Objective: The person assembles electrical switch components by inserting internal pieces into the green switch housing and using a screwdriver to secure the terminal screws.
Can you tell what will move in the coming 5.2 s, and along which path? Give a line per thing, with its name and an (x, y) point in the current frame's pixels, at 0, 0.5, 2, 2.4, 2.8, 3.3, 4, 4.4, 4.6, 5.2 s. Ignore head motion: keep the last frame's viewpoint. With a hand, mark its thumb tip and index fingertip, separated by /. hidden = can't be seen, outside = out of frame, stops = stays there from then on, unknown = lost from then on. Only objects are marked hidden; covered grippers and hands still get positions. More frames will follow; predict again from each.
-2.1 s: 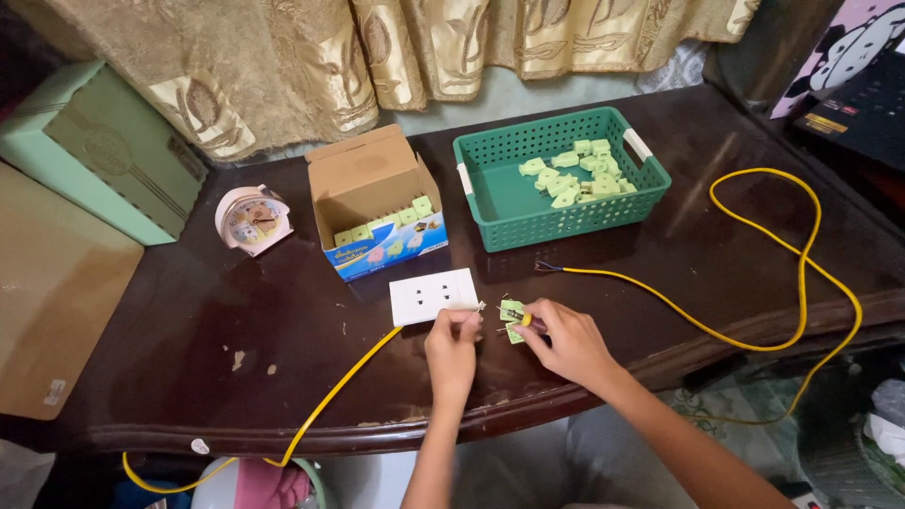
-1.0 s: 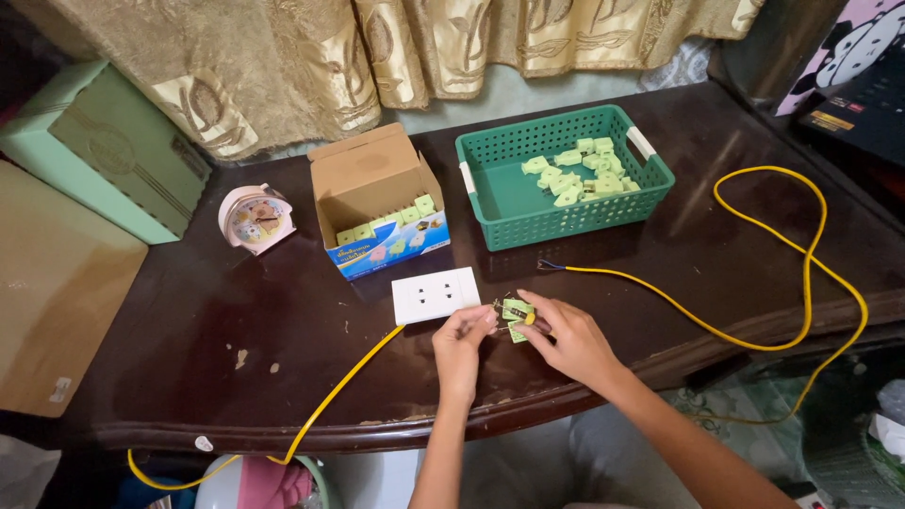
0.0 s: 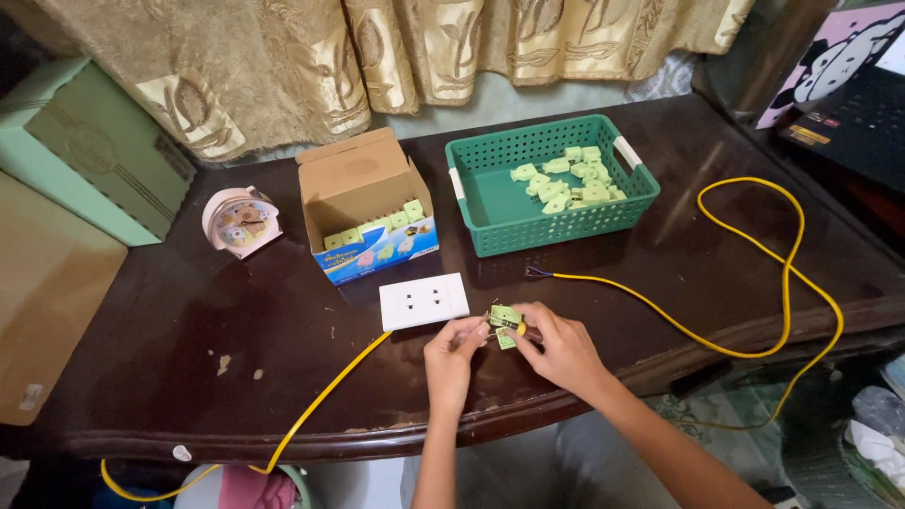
right hand: (507, 336)/(511, 311) (510, 324)/(511, 317) (510, 334)/(528, 323) (514, 323)/(510, 301) (510, 335)/(528, 323) (519, 322)/(511, 308) (511, 332)/(524, 323) stops

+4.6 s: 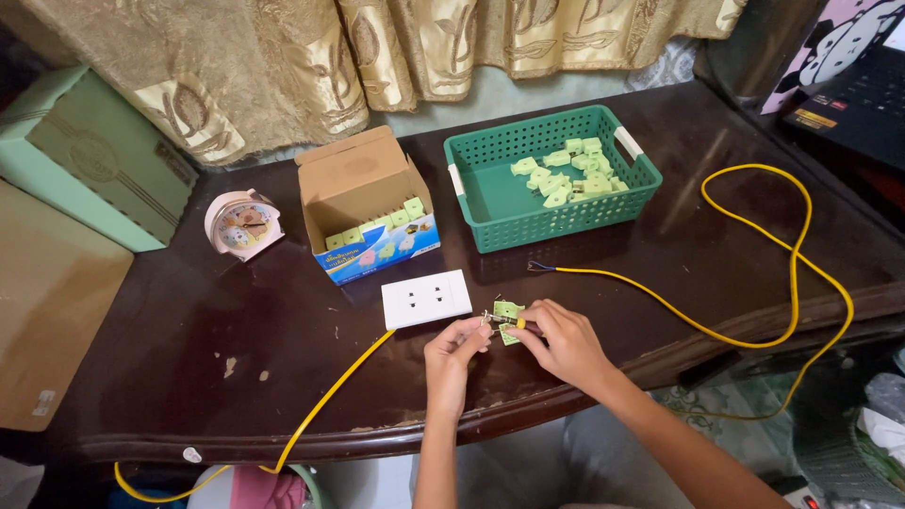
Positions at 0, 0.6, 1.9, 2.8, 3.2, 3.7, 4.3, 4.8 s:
yellow and maroon screwdriver: (523, 324) (525, 327) (523, 323) (549, 298) (564, 313) stops
green plug housing cover: (508, 308) (508, 308) (508, 308) (508, 308) (505, 311) (515, 320) (519, 330) (508, 331)
metal plug prong: (486, 317) (487, 320) (490, 316) (505, 331) hidden hidden hidden hidden
left hand: (487, 330)/(488, 323) (490, 333)/(488, 317) (487, 328)/(490, 316) (500, 343)/(508, 337) (489, 348)/(504, 343) (502, 346)/(502, 348) (511, 344)/(494, 323) (481, 326)/(470, 309)
right hand: (511, 331)/(523, 322) (511, 330)/(523, 325) (515, 328)/(522, 320) (540, 301)/(555, 294) (497, 316)/(508, 299) (517, 322)/(515, 319) (517, 343)/(510, 330) (507, 345)/(513, 341)

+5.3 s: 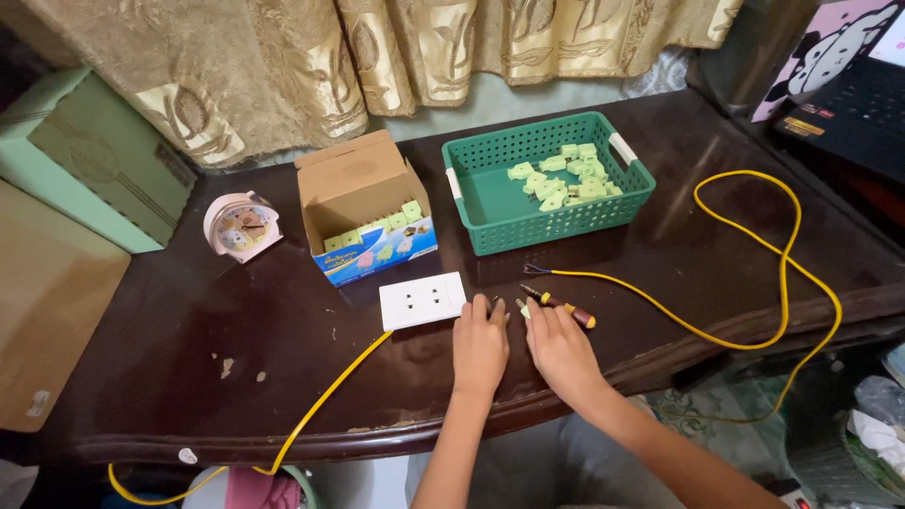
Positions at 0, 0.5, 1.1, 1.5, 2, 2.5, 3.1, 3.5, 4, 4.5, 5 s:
yellow and maroon screwdriver: (561, 307) (561, 307) (561, 307) (561, 307) (561, 307) (561, 307) (561, 307) (561, 307) (544, 304) (501, 320) (505, 318)
green plug housing base: (526, 314) (514, 318) (493, 319) (492, 299) (459, 306) (456, 306) (460, 308) (459, 311) (455, 309) (460, 308) (465, 307)
green plug housing cover: (525, 311) (515, 314) (492, 314) (492, 295) (458, 303) (454, 303) (459, 305) (458, 308) (453, 306) (463, 306) (470, 305)
left hand: (509, 315)/(501, 303) (499, 319)/(494, 326) (490, 316)/(481, 313) (492, 313)/(488, 295) (457, 311)/(459, 299) (452, 311)/(453, 300) (457, 313)/(461, 303) (450, 312)/(462, 303) (452, 318)/(452, 303) (457, 320)/(458, 309) (465, 318)/(465, 303)
right hand: (527, 320)/(528, 300) (519, 316)/(517, 299) (500, 317)/(494, 304) (500, 308)/(494, 297) (490, 305)/(475, 289) (499, 304)/(503, 299) (465, 308)/(473, 308) (464, 319)/(464, 312) (546, 310)/(544, 301) (489, 332)/(505, 320) (487, 342)/(495, 298)

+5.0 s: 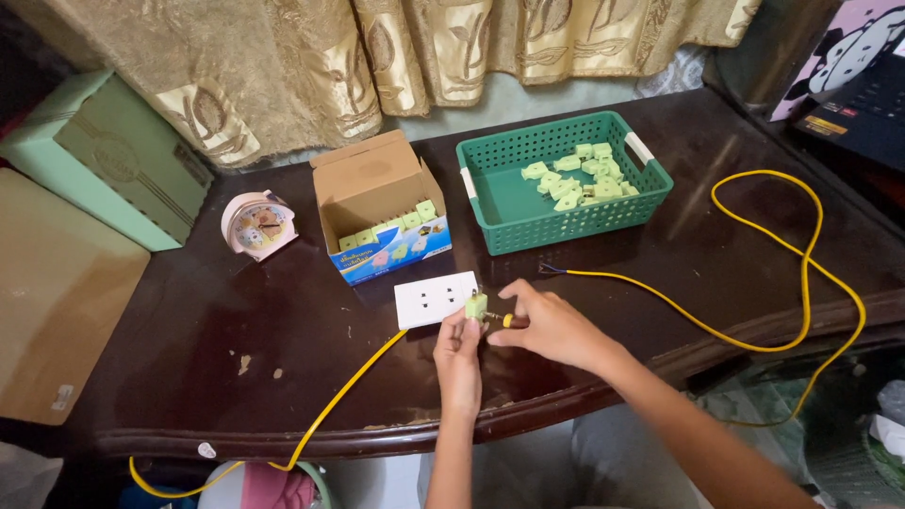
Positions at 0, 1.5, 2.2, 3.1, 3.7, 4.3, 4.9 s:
yellow and maroon screwdriver: (515, 321) (514, 324) (514, 321) (516, 332) (513, 339) (511, 348) (541, 359)
left hand: (474, 319)/(475, 304) (477, 323)/(475, 310) (476, 319)/(475, 307) (477, 326)/(478, 311) (479, 327)/(481, 314) (481, 329)/(482, 318) (454, 317)/(452, 297)
right hand: (496, 344)/(504, 300) (502, 349)/(515, 314) (492, 338)/(512, 313) (507, 341)/(523, 333) (500, 344)/(508, 344) (508, 326)/(510, 360) (522, 329)/(517, 356)

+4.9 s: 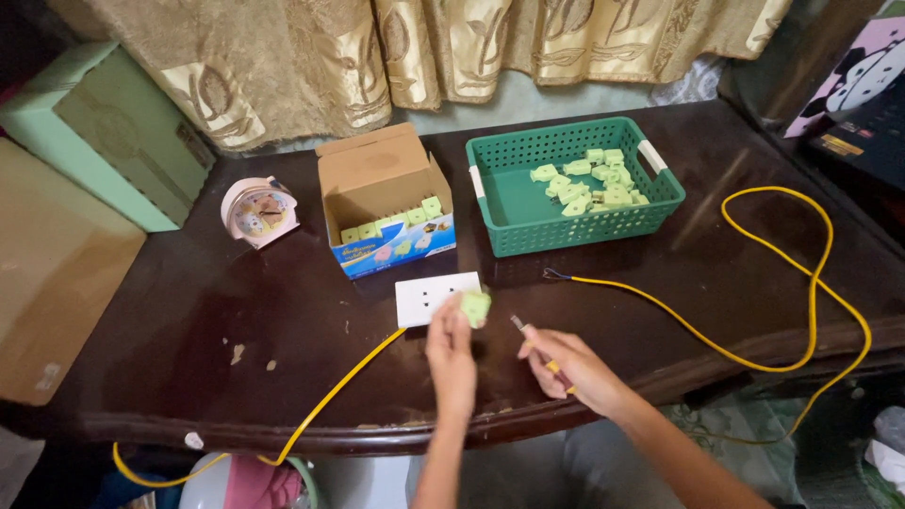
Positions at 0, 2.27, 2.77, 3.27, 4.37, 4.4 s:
yellow and maroon screwdriver: (549, 362) (587, 333) (587, 341) (575, 344) stops
green two-pin plug: (543, 173) (543, 173) (543, 173) (543, 173) (537, 221) (536, 221)
right hand: (529, 331)/(522, 358) (576, 334)/(573, 351) (574, 340)/(575, 357) stops

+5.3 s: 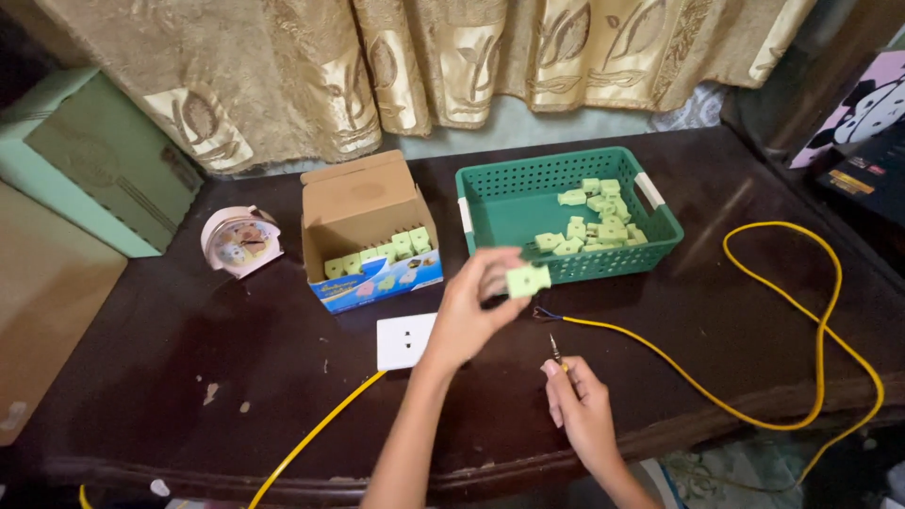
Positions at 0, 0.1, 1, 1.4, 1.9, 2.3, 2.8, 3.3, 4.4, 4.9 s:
yellow and maroon screwdriver: (563, 366) (563, 364) (532, 334) (523, 331) (515, 342) (514, 339) (510, 345) (504, 346) (524, 355) (534, 353)
green two-pin plug: (527, 281) (518, 308) (506, 363) (509, 362) (511, 365) (511, 365) (509, 363) (507, 366) (507, 354) (503, 352)
left hand: (528, 300)/(522, 254) (521, 328)/(512, 286) (509, 380)/(496, 352) (510, 380)/(499, 356) (513, 382)/(503, 359) (512, 380)/(503, 359) (512, 381)/(503, 360) (513, 380)/(503, 358) (498, 366)/(504, 346) (500, 365)/(504, 341)
right hand: (550, 366)/(550, 385) (551, 365)/(545, 378) (543, 321)/(542, 315) (532, 323)/(526, 308) (517, 337)/(512, 307) (526, 317)/(515, 312) (504, 335)/(506, 325) (513, 324)/(487, 320) (543, 373)/(534, 363) (522, 362)/(548, 365)

